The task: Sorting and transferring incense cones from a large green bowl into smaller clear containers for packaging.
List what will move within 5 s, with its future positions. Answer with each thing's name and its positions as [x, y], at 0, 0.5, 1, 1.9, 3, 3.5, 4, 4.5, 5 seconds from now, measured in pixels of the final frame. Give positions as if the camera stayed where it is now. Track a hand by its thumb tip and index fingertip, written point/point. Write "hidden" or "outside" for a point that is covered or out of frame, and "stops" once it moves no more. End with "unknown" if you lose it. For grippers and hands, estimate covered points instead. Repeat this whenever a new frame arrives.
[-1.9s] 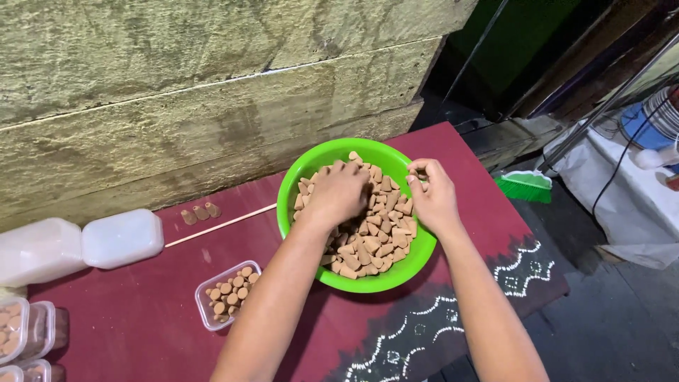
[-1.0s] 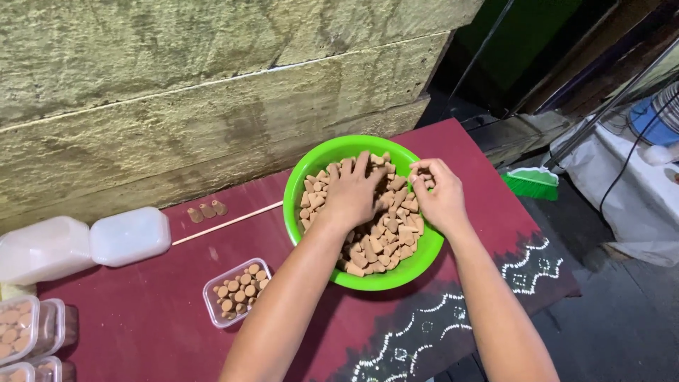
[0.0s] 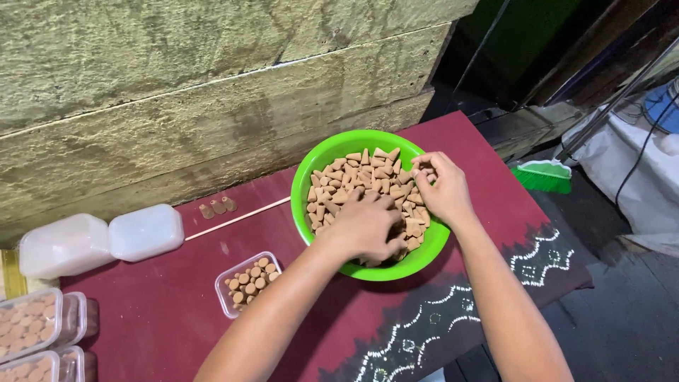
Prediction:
tan incense cone: [420, 171] [421, 169] [395, 147] [388, 151] [390, 149] [391, 148] [387, 152] [389, 150] [395, 142]
tan incense cone: hidden hidden [379, 146] [381, 150] [383, 147] [384, 147] [380, 151] [376, 147] [339, 138]
left hand: [400, 242]/[397, 224] [390, 216]/[386, 213] [380, 143]/[384, 135] [376, 148]/[385, 140] [383, 154]/[384, 140] [388, 156]/[385, 141] [378, 148]/[382, 148] [380, 150]/[376, 149] [344, 140]/[347, 128]
right hand: [419, 172]/[414, 162] [420, 170]/[417, 158] [396, 149]/[393, 137] [386, 161]/[385, 134] [385, 160]/[385, 133] [387, 159]/[386, 137] [383, 162]/[385, 138] [385, 162]/[387, 137] [399, 150]/[385, 129]

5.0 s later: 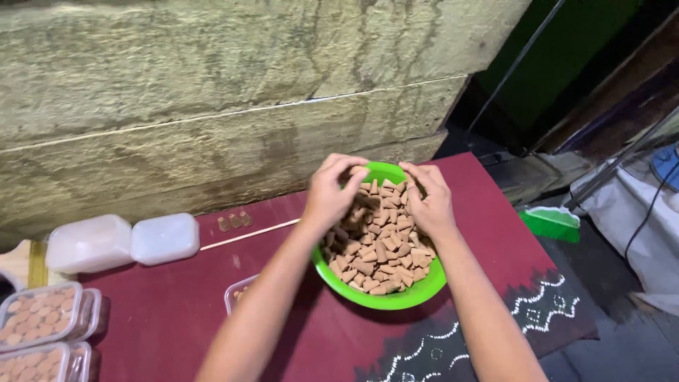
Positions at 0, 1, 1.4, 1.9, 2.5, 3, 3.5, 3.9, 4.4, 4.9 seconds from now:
tan incense cone: [410, 177] [397, 196] [397, 196] [397, 196] [399, 197] [399, 197] [398, 196] [399, 196] [404, 192] [343, 285]
tan incense cone: [359, 170] [240, 297] hidden hidden hidden hidden hidden hidden hidden hidden
left hand: [363, 172]/[367, 161] [241, 301]/[239, 295] [240, 324]/[244, 308] [247, 332]/[248, 314] [248, 331]/[249, 312] [232, 331]/[254, 316] [234, 329]/[240, 318] [233, 331]/[239, 321] [204, 312]/[189, 335] [335, 312]/[333, 293]
right hand: [412, 185]/[401, 165] [403, 203]/[389, 187] [405, 205]/[390, 187] [404, 203]/[389, 187] [404, 205]/[390, 188] [403, 204]/[390, 187] [402, 203]/[390, 187] [403, 205]/[390, 188] [404, 201]/[405, 183] [360, 296]/[347, 293]

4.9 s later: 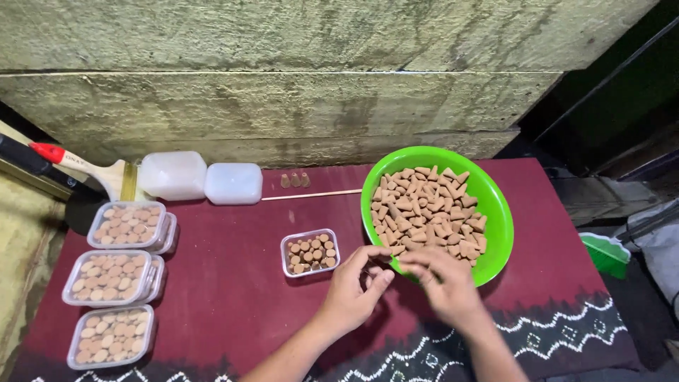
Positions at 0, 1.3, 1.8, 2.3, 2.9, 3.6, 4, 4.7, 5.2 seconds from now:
tan incense cone: [397, 253] [311, 212] [311, 206] [315, 212] [318, 214] [318, 215] [318, 215] [317, 214] [298, 219]
tan incense cone: hidden [364, 195] [334, 195] [325, 210] [326, 211] [325, 214] [326, 215] [326, 212] [330, 200]
left hand: [388, 273]/[389, 256] [311, 220]/[310, 207] [310, 214]/[311, 203] [312, 218]/[315, 207] [315, 219]/[319, 209] [316, 219]/[319, 208] [317, 222]/[318, 209] [315, 220]/[316, 209] [292, 223]/[299, 208]
right hand: [412, 266]/[400, 260] [370, 196]/[357, 191] [337, 198]/[330, 192] [326, 215]/[322, 196] [326, 217]/[320, 200] [327, 217]/[319, 202] [328, 220]/[320, 203] [327, 216]/[320, 199] [337, 201]/[323, 191]

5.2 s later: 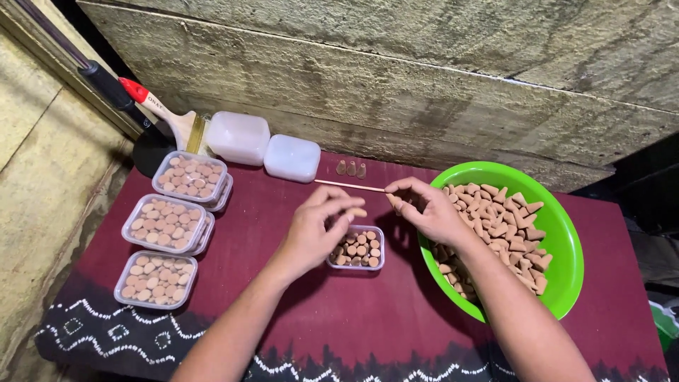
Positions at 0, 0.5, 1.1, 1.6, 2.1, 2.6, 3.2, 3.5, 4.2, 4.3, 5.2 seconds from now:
left hand: [351, 215]/[362, 201] [353, 263]/[354, 256] [355, 266]/[351, 261] [357, 266]/[355, 261] [353, 267]/[349, 265] [349, 268]/[346, 266] [352, 259]/[350, 256] [347, 246]/[347, 248] [344, 279]/[358, 216] [345, 277]/[358, 215] [344, 273]/[357, 217]
right hand: [399, 202]/[387, 188] [395, 204]/[384, 190] [394, 205]/[383, 193] [395, 205]/[384, 194] [395, 205]/[384, 194] [393, 206]/[383, 195] [399, 198]/[387, 183] [477, 202]/[478, 192] [442, 205]/[450, 197] [443, 213]/[449, 201] [462, 204]/[466, 183]

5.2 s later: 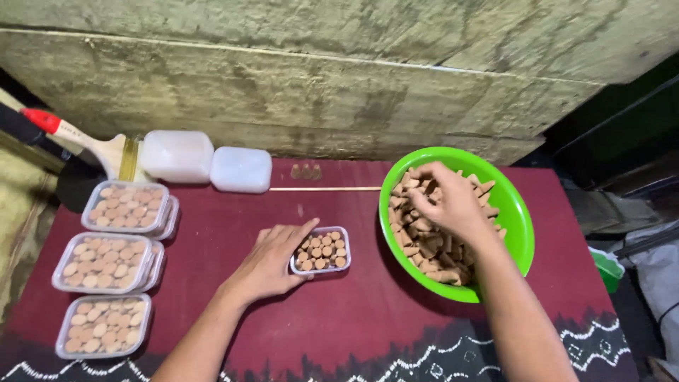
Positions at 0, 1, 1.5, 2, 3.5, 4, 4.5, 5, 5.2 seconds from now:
tan incense cone: [412, 184] [325, 266] [328, 265] [336, 264] hidden hidden hidden hidden hidden
right hand: [412, 194]/[413, 173] [326, 270]/[322, 262] [331, 273]/[327, 269] [341, 274]/[336, 271] [337, 267]/[331, 256] [337, 267]/[329, 260] [379, 281]/[371, 267] [434, 176]/[432, 161] [395, 202]/[401, 194]

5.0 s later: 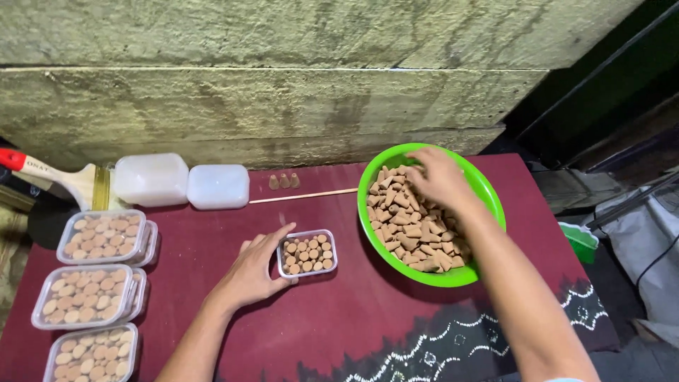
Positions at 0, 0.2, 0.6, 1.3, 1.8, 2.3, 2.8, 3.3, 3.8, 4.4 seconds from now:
tan incense cone: hidden hidden hidden hidden hidden [388, 186] [384, 182] [301, 238] hidden hidden
right hand: [408, 168]/[404, 155] [373, 198]/[379, 189] [429, 232]/[433, 225] [391, 206]/[410, 208] [389, 200]/[397, 200] [395, 192]/[389, 176] [386, 186]/[376, 175] [305, 242]/[296, 235] [295, 246]/[290, 244] [292, 246]/[291, 246]

